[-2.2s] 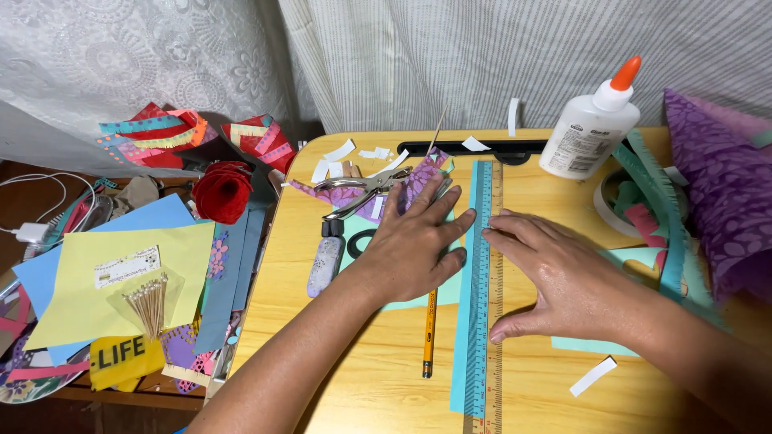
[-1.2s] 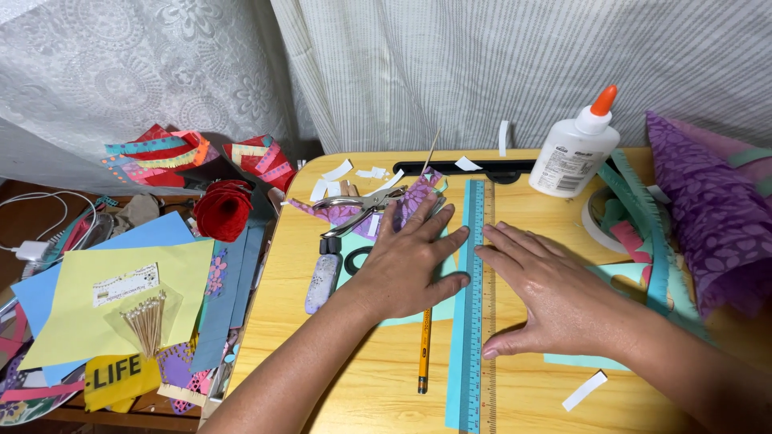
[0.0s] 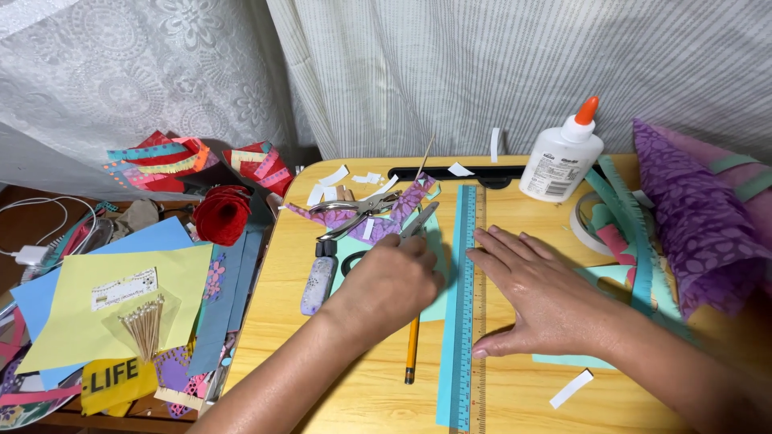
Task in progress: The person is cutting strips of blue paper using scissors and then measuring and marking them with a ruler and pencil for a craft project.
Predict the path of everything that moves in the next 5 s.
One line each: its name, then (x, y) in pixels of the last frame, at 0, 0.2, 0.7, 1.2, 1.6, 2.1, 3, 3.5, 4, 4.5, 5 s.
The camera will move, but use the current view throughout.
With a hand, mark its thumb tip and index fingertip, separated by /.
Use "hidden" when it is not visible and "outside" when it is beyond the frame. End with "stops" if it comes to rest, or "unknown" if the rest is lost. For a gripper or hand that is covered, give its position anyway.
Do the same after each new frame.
yellow pencil: (415, 323) (435, 326) (419, 313) (427, 347) (434, 350) (437, 335) (452, 189) (462, 141) (465, 139) (464, 138) (431, 137)
left hand: (417, 275)/(436, 252) (426, 280)/(422, 282) (440, 348)/(427, 356) (443, 384)/(430, 393) (445, 387)/(434, 390) (447, 376)/(431, 379) (456, 218)/(446, 225) (465, 172)/(453, 177) (467, 161)/(455, 165) (467, 158)/(454, 163) (432, 183)/(422, 184)

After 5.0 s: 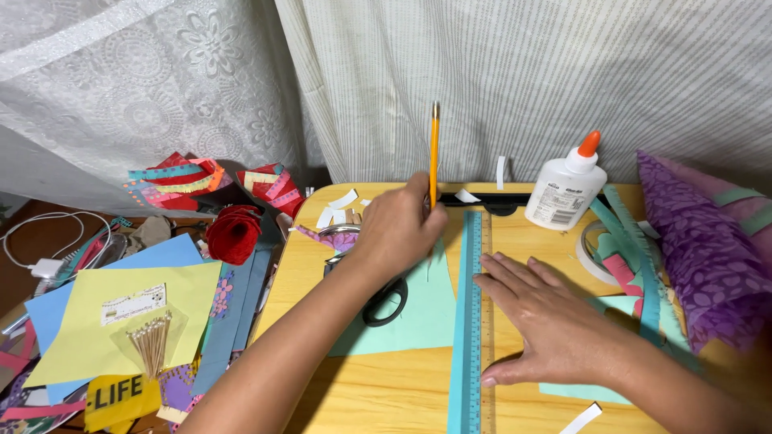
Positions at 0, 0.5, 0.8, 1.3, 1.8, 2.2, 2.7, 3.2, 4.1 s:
yellow pencil: (434, 166) (436, 235) (439, 300) stops
clear plastic ruler: (480, 334) (496, 330) (505, 328) (514, 325) (518, 334) stops
long blue paper strip: (467, 325) (482, 324) (488, 323) (489, 317) (481, 278) (496, 266) (491, 266) (488, 266) (499, 235)
left hand: (436, 209)/(426, 209) (446, 303)/(442, 247) (503, 422)/(479, 299) (506, 394)/(491, 319) (487, 343)/(494, 290) (373, 248)/(372, 238) (366, 254)/(351, 231) (360, 249)/(344, 225) (356, 249)/(348, 232)
right hand: (485, 387)/(475, 277) (506, 379)/(482, 277) (518, 377)/(487, 279) (533, 378)/(493, 282) (502, 285)/(479, 250) (500, 302)/(499, 244) (491, 313)/(495, 236) (489, 315)/(497, 232) (494, 302)/(497, 233)

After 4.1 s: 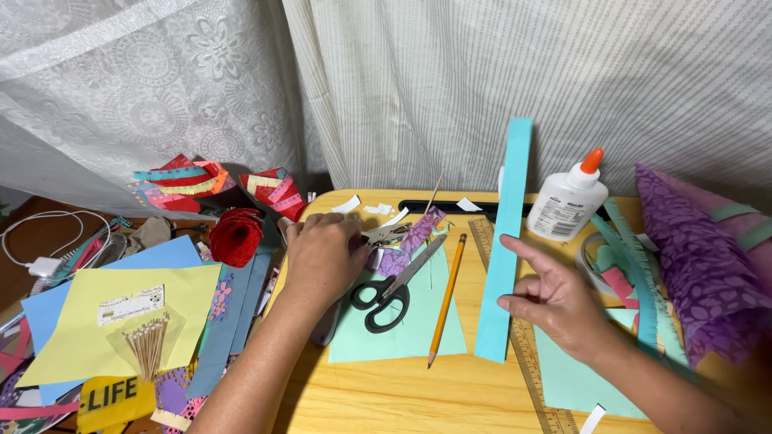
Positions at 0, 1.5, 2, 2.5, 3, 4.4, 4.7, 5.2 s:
long blue paper strip: (507, 239) (501, 265) (503, 264) (504, 265) (508, 262) (536, 173) (533, 182) (527, 187)
black-handled scissors: (394, 286) (394, 286) (402, 280) (402, 281) (439, 255) (478, 300) (482, 299) (478, 294)
left hand: (365, 248)/(357, 232) (381, 249)/(373, 242) (394, 291)/(390, 279) (373, 299)/(387, 278) (439, 290)/(443, 267) (463, 292)/(463, 322) (468, 288)/(464, 311) (463, 351)/(460, 278)
right hand: (500, 304)/(504, 236) (499, 304)/(492, 263) (501, 302)/(495, 258) (499, 305)/(496, 254) (500, 304)/(496, 262) (517, 239)/(530, 165) (516, 248)/(528, 173) (506, 259)/(524, 177)

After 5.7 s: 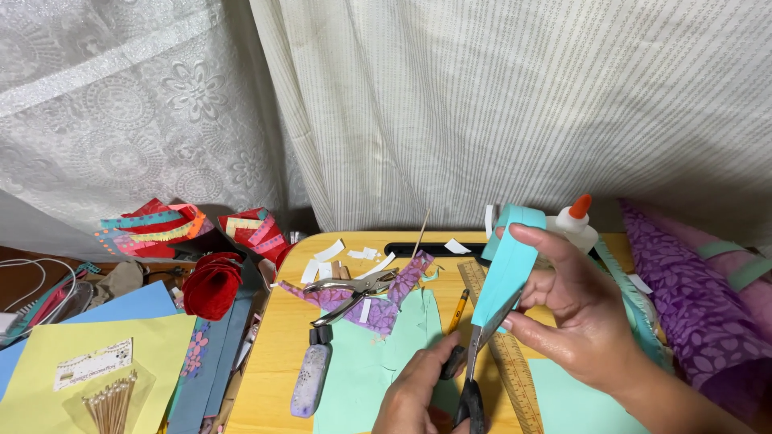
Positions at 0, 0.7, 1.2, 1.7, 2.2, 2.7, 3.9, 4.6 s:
long blue paper strip: (517, 246) (518, 247) (520, 244) (522, 245) (522, 245) (520, 246) (504, 258) (516, 257)
black-handled scissors: (473, 351) (473, 352) (471, 351) (470, 350) (472, 349) (474, 368) (473, 364) (479, 377)
left hand: (477, 411)/(460, 328) (473, 413)/(459, 327) (472, 410)/(458, 335) (465, 403)/(465, 350) (474, 395)/(466, 369) (475, 358)/(478, 385) (490, 417)/(470, 358) (483, 410)/(464, 368)
right hand: (500, 318)/(514, 234) (500, 320)/(515, 236) (500, 322)/(515, 234) (499, 323)/(516, 233) (499, 323)/(517, 233) (509, 313)/(513, 232) (494, 329)/(496, 244) (512, 302)/(517, 228)

